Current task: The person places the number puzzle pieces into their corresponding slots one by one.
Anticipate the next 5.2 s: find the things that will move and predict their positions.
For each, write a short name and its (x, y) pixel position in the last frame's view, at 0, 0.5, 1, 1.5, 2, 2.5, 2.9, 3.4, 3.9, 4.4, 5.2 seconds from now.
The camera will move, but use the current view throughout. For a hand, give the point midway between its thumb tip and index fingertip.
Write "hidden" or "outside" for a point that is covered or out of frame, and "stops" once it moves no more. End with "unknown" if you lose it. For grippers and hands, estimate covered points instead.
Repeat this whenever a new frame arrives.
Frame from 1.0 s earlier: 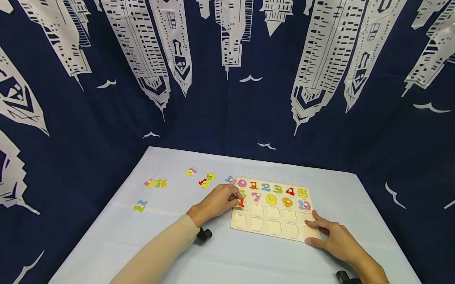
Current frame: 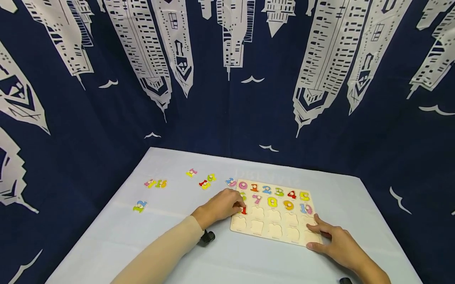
green and blue number 12 piece: (140, 207) (140, 207) (140, 207) (140, 208) (147, 207) (185, 202) (223, 207) (256, 212) stops
left hand: (248, 209) (242, 208) (179, 201) (146, 208) (153, 205) (191, 202) (229, 206) (261, 210) (263, 209) (265, 210) (258, 205)

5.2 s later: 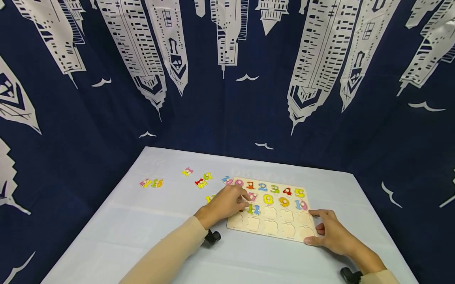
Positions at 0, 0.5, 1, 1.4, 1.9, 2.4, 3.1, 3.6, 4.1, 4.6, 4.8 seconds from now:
yellow and green number 13 piece: (210, 199) (210, 199) (212, 200) (214, 199) (239, 196) (270, 211) stops
left hand: (254, 202) (221, 195) (218, 200) (219, 198) (244, 196) (275, 209) (276, 212) (266, 200) (223, 179) (196, 171) (194, 173)

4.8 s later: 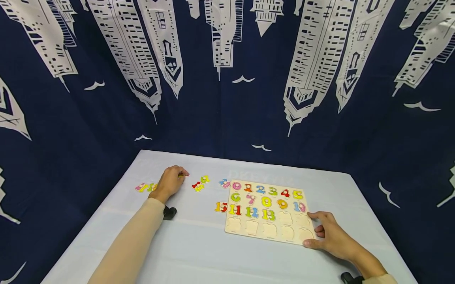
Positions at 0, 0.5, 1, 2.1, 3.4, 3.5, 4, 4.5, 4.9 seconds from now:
pink and yellow number 14 piece: (183, 174) (184, 175) (212, 176) (288, 219) stops
orange and red number 15 piece: (221, 207) (221, 207) (221, 207) (221, 207) (221, 207) (221, 207) (223, 207) (229, 200) (264, 204)
left hand: (191, 176) (190, 173) (219, 174) (291, 217) (250, 196) (241, 196) (229, 207) (235, 200) (270, 204)

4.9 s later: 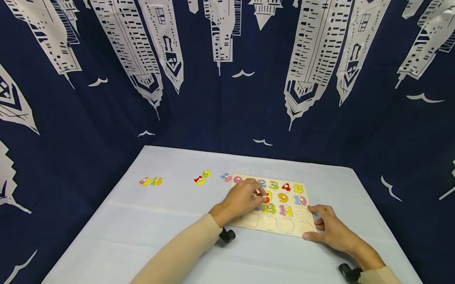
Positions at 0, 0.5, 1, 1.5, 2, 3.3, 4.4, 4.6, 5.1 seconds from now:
orange and red number 15 piece: (264, 198) (297, 210) (302, 214) stops
green and orange number 16 piece: (156, 181) (156, 181) (156, 181) (156, 181) (156, 181) (156, 181) (193, 189) (206, 196) (229, 213)
left hand: (270, 198) (302, 209) (309, 213) (313, 214) (304, 207) (163, 182) (199, 188) (212, 196) (235, 212)

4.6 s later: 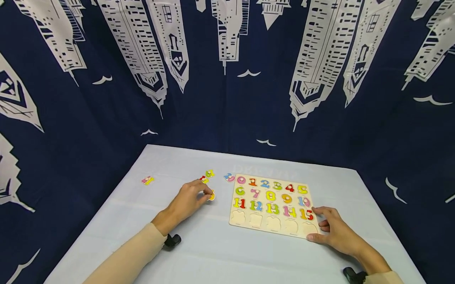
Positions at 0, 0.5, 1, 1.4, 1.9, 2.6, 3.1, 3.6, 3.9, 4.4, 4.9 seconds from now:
green and orange number 16 piece: (210, 196) (233, 214) (240, 218) stops
yellow and pink number 17 piece: (148, 181) (148, 181) (148, 181) (148, 181) (148, 181) (147, 180) (152, 183) (158, 185) (157, 187) (175, 185) (213, 194)
left hand: (216, 196) (240, 212) (247, 217) (246, 218) (218, 199) (160, 180) (155, 183) (163, 188) (164, 188) (181, 186) (220, 195)

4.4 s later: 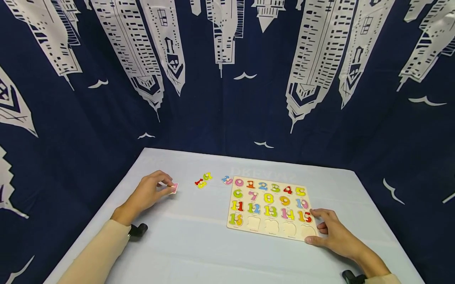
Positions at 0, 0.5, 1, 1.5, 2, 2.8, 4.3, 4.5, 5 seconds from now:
yellow and pink number 17 piece: (172, 189) (211, 197) (242, 214) (254, 222) stops
red and yellow number 18 piece: (200, 183) (200, 183) (200, 183) (200, 183) (200, 183) (200, 182) (206, 192) (212, 192) (247, 209)
left hand: (178, 189) (218, 198) (249, 215) (260, 221) (262, 223) (213, 184) (212, 191) (218, 193) (253, 208)

